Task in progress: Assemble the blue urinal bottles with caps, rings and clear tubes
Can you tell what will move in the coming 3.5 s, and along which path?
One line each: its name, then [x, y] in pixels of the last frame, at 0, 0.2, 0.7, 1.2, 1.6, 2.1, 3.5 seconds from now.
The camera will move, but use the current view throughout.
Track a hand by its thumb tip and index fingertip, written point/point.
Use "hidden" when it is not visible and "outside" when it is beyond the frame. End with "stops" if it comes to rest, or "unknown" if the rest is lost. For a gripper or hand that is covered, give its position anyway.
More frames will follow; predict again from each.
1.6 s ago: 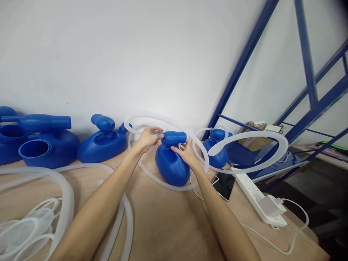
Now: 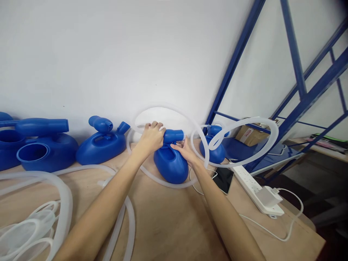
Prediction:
blue urinal bottle: [171, 159] [171, 160] [171, 160] [170, 160] [171, 162] [170, 162] [177, 173]
clear flexible tube: [167, 108] [166, 115] [161, 123] [162, 119] [160, 186] [160, 186] [163, 203]
left hand: [160, 135]/[165, 130] [160, 140]/[163, 129] [163, 139]/[155, 138] [156, 149]/[150, 142] [169, 141]/[166, 129] [170, 140]/[166, 132] [179, 149]/[171, 139]
right hand: [170, 144]/[178, 133] [169, 145]/[178, 132] [170, 145]/[174, 137] [174, 143]/[177, 135] [175, 147]/[177, 143] [178, 145]/[178, 136] [189, 133]/[183, 137]

